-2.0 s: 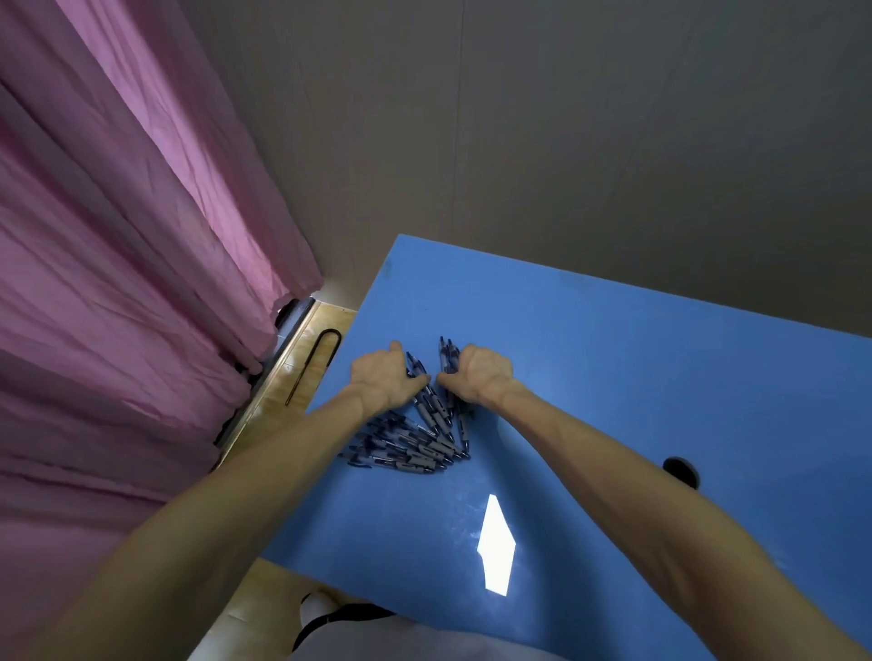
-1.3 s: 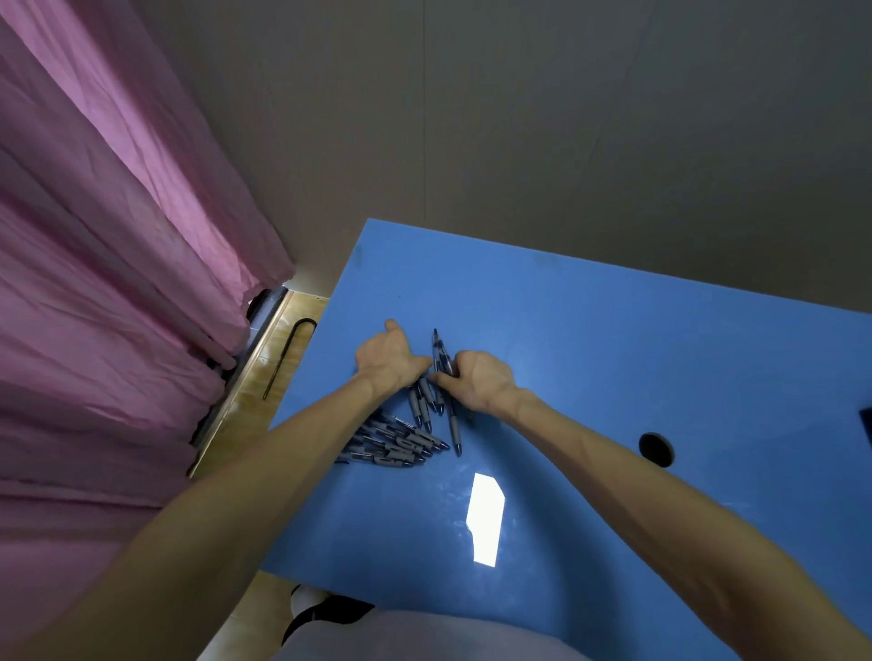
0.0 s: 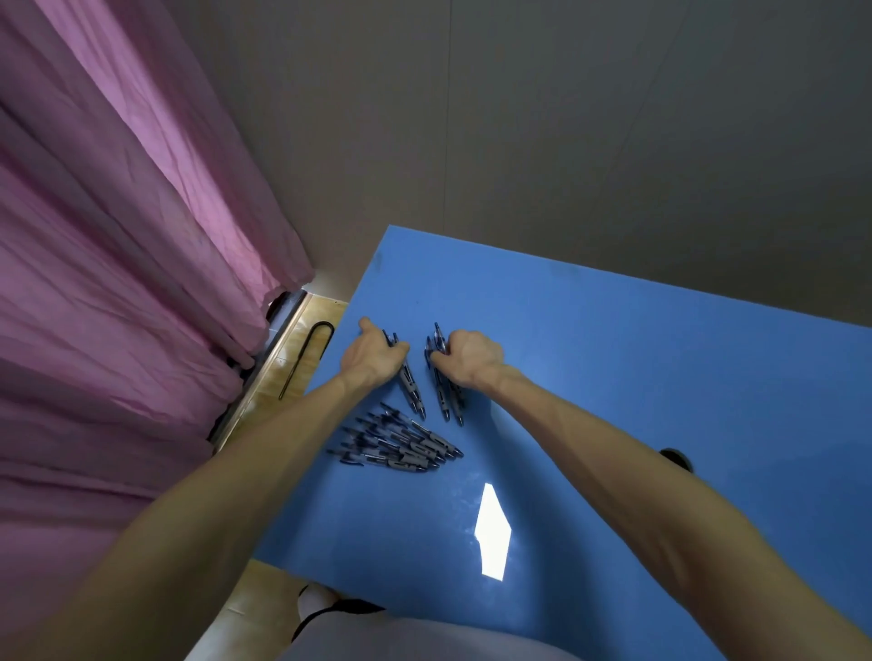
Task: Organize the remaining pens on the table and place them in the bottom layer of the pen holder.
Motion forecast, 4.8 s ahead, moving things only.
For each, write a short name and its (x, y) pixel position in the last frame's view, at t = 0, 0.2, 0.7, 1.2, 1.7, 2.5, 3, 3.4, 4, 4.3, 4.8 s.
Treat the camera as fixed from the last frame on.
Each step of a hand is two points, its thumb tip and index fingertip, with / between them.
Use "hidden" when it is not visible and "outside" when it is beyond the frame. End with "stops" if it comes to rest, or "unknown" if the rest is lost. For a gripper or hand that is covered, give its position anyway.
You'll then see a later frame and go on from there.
bunch of black gel pens: (406, 377) (403, 367) (408, 369) (422, 393) (422, 359) (466, 394) outside outside outside outside outside
bunch of black gel pens: (444, 375) (439, 372) (440, 379) (468, 377) (474, 365) (568, 411) outside outside hidden outside outside
left hand: (400, 343)/(368, 326) (398, 343)/(373, 332) (428, 343)/(399, 346) (430, 356)/(412, 350) (415, 325)/(403, 325) (473, 351)/(463, 356) outside/(744, 656) outside unknown
right hand: (437, 351)/(455, 362) (425, 360)/(450, 362) (431, 365)/(452, 367) (460, 365)/(481, 370) (472, 345)/(484, 356) (564, 387)/(574, 407) outside outside unknown

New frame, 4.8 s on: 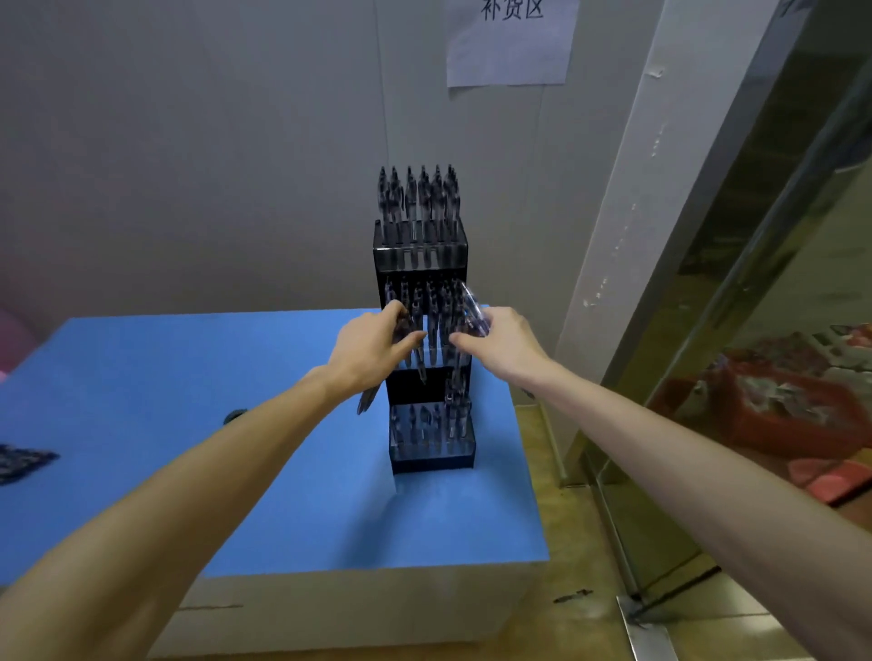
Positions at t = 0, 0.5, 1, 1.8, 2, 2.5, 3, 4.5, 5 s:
bunch of black gel pens: (402, 346) (404, 353) (407, 362) (410, 376) (408, 375) (397, 373) (382, 346) (402, 368) (413, 360)
bunch of black gel pens: (470, 324) (457, 332) (452, 345) (437, 359) (434, 358) (451, 352) (460, 335) (447, 359) (466, 362)
left hand: (423, 329)/(398, 330) (429, 358)/(399, 356) (426, 365)/(404, 360) (424, 384)/(406, 386) (425, 386)/(402, 387) (415, 367)/(392, 383) (399, 338)/(381, 355) (419, 370)/(406, 374) (424, 354)/(406, 373)
right hand: (457, 336)/(477, 345) (449, 341)/(472, 347) (449, 357)/(469, 364) (434, 378)/(452, 379) (433, 379)/(450, 380) (437, 348)/(464, 371) (455, 317)/(470, 345) (440, 365)/(455, 371) (458, 372)/(466, 380)

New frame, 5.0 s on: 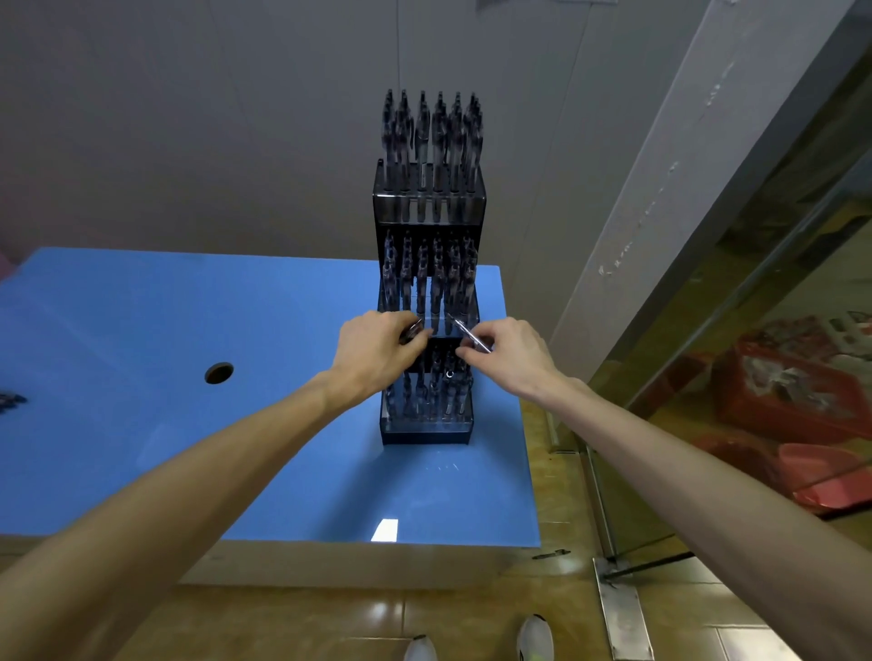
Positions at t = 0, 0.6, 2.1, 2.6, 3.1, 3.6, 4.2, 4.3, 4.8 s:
bunch of black gel pens: (411, 330) (391, 338) (370, 323) hidden hidden hidden hidden hidden hidden
bunch of black gel pens: (471, 337) (469, 349) (405, 341) (440, 330) (422, 343) (413, 359) (415, 360) (411, 363) (401, 370)
left hand: (425, 324)/(403, 344) (403, 311)/(395, 328) (380, 321)/(371, 320) (388, 335)/(372, 333) (391, 352)/(380, 350) (396, 350)/(380, 361) (405, 349)/(385, 365) (397, 343)/(379, 365) (385, 351)/(382, 364)
right hand: (462, 346)/(470, 356) (478, 357)/(487, 370) (398, 351)/(423, 359) (428, 307)/(445, 336) (410, 342)/(428, 347) (404, 362)/(416, 364) (404, 363)/(416, 364) (400, 365)/(419, 365) (407, 351)/(404, 349)

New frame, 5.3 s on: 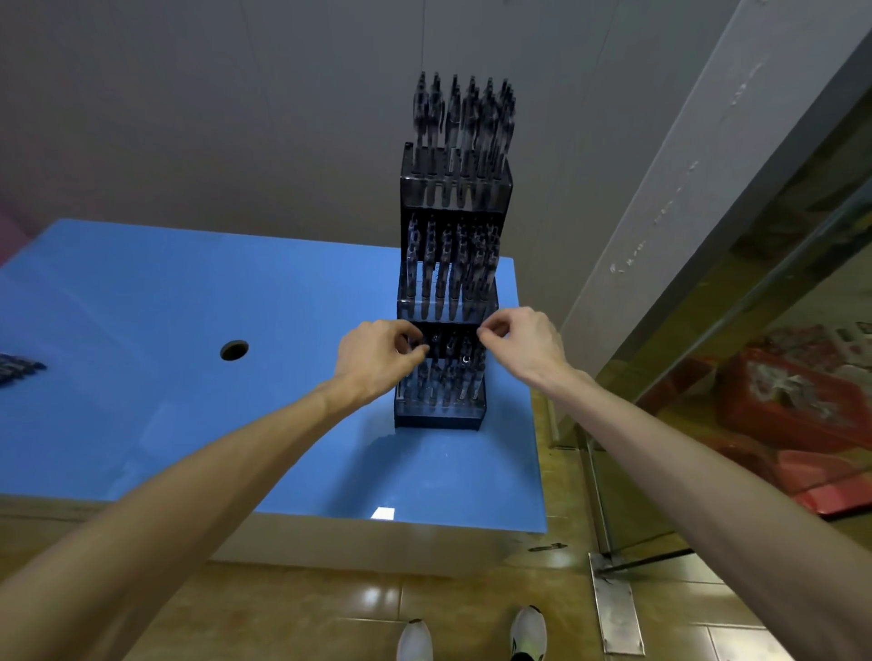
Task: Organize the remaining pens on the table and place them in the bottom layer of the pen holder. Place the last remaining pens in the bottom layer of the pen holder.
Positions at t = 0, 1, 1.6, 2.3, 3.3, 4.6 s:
bunch of black gel pens: (8, 372) (8, 372) (8, 372) (8, 372) (8, 372) (2, 395)
left hand: (422, 343)/(421, 340) (451, 338)/(452, 338) (435, 345)/(432, 343) (419, 394)/(399, 343) outside outside
right hand: (487, 327)/(479, 331) (480, 331)/(483, 343) (469, 342)/(469, 346) (470, 370)/(471, 332) outside outside

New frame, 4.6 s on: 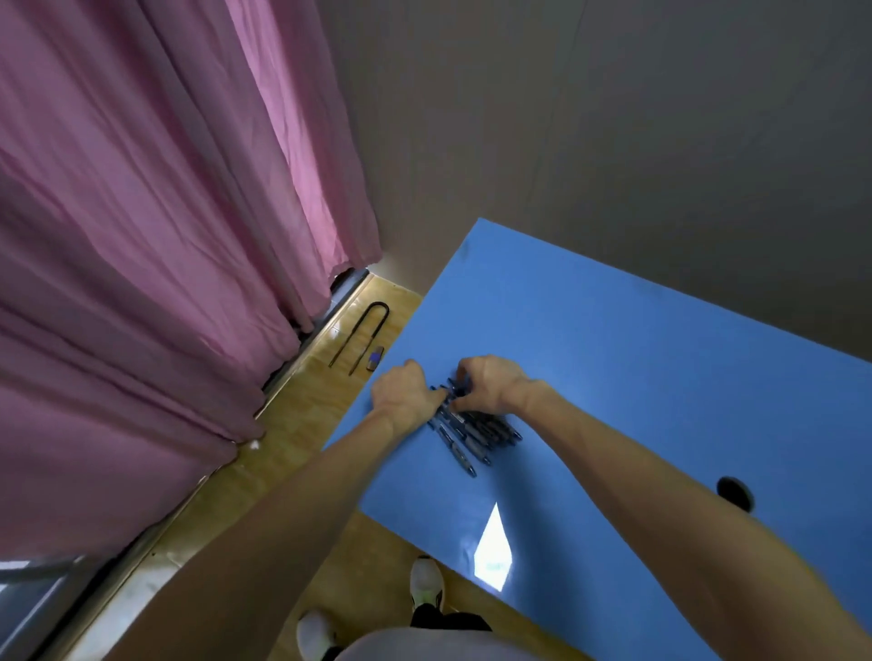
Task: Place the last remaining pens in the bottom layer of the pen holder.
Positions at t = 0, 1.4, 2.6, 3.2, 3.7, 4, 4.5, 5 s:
bunch of black gel pens: (447, 429) (464, 416) (478, 399) (552, 494) outside outside outside outside
bunch of black gel pens: (484, 416) (514, 401) (541, 420) (689, 593) outside outside outside outside
left hand: (445, 386)/(414, 384) (484, 395)/(432, 373) (482, 389)/(472, 381) (579, 503)/(557, 523) outside outside outside outside
right hand: (452, 407)/(464, 385) (496, 393)/(521, 386) (542, 414)/(552, 432) (694, 601)/(690, 634) outside outside outside outside

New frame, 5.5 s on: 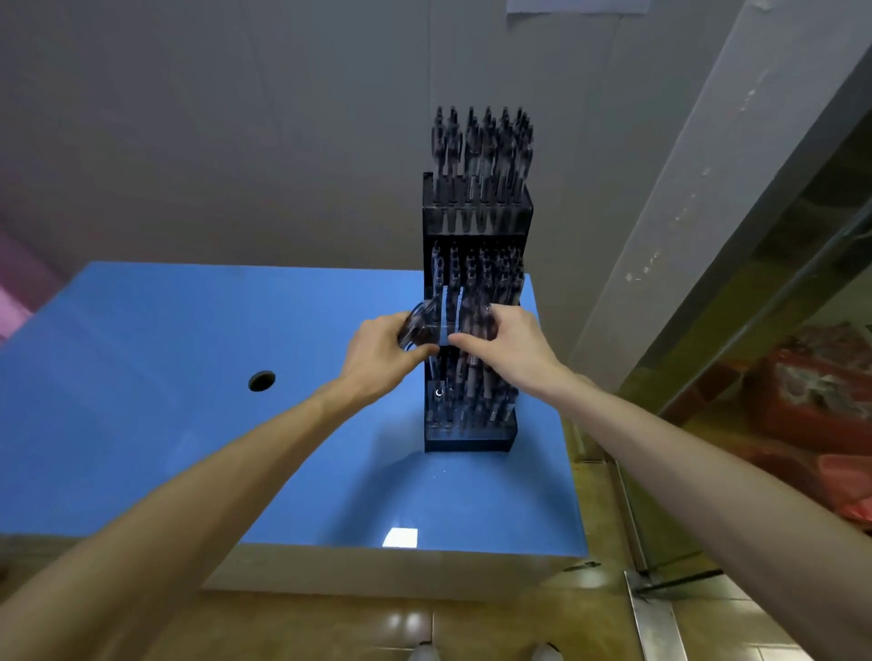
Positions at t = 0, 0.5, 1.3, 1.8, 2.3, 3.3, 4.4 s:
bunch of black gel pens: (418, 330) (420, 345) (412, 327) (444, 326) (405, 323) (422, 373) (420, 365)
bunch of black gel pens: (473, 341) (482, 353) (485, 351) (488, 332) (477, 334) (464, 346) (474, 349)
left hand: (435, 345)/(419, 345) (433, 362)/(411, 362) (442, 340)/(431, 343) (475, 347)/(464, 344) (425, 341)/(422, 350) (429, 396)/(422, 399) (435, 389)/(422, 392)
right hand: (452, 335)/(470, 338) (464, 339)/(481, 339) (463, 340)/(472, 341) (471, 313)/(482, 330) (466, 309)/(492, 335) (466, 333)/(466, 329) (463, 340)/(466, 337)

